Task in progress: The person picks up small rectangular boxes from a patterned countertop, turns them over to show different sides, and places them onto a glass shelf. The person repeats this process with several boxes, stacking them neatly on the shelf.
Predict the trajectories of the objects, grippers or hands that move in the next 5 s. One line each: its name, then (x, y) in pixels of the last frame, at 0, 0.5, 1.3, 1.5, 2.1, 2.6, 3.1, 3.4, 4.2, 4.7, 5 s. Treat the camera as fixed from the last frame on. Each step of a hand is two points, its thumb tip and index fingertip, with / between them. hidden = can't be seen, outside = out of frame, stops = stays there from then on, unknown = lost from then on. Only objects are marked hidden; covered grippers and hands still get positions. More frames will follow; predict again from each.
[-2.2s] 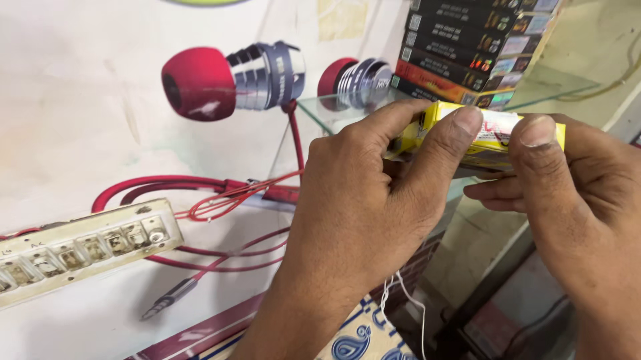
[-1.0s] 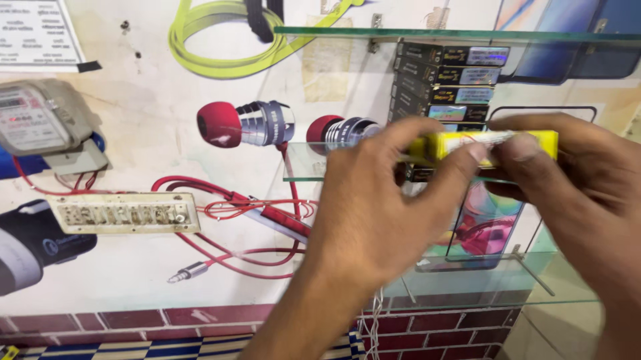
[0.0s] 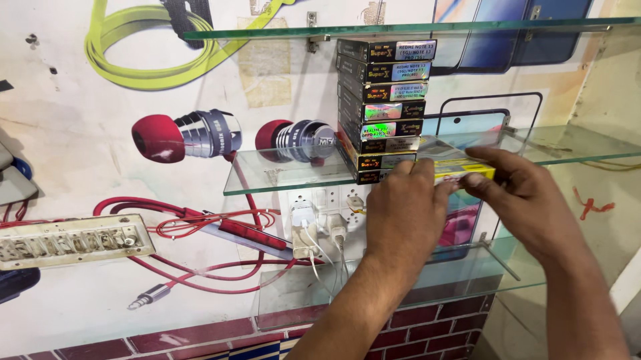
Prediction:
yellow screen protector box with white label: (448, 162) (442, 160) (432, 155) (435, 153) (433, 151) (420, 152) (420, 154) (422, 156) (427, 152) (436, 164) (436, 164)
left hand: (451, 185)/(430, 180) (432, 182)/(422, 174) (413, 181)/(415, 172) (415, 179)/(417, 170) (407, 177)/(412, 163) (404, 175)/(401, 162) (406, 177)/(398, 169) (404, 181)/(397, 173) (404, 176)/(401, 156) (234, 223)/(323, 176) (55, 327)/(192, 236)
right hand: (467, 178)/(463, 151) (466, 180)/(461, 159) (458, 172)/(452, 151) (464, 170)/(457, 150) (458, 163)/(452, 147) (447, 166)/(443, 150) (445, 168)/(441, 153) (444, 168)/(442, 161) (443, 173)/(449, 156) (512, 296)/(465, 202) (329, 346)/(313, 245)

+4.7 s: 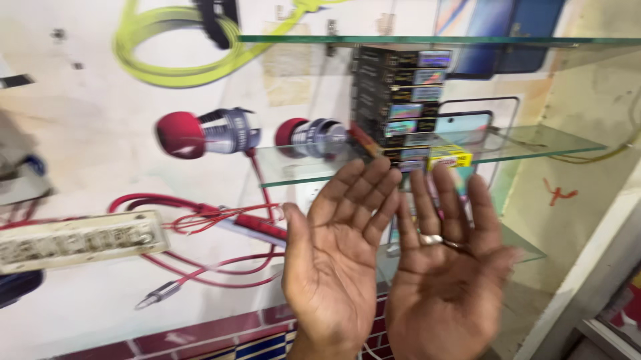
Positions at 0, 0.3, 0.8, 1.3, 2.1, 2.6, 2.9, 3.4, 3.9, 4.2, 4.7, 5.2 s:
left hand: (285, 209)/(357, 167) (131, 308)/(242, 223) outside outside outside outside outside outside outside outside outside outside
right hand: (525, 254)/(476, 186) (387, 304)/(349, 228) outside/(61, 325) outside outside outside outside outside outside outside outside outside

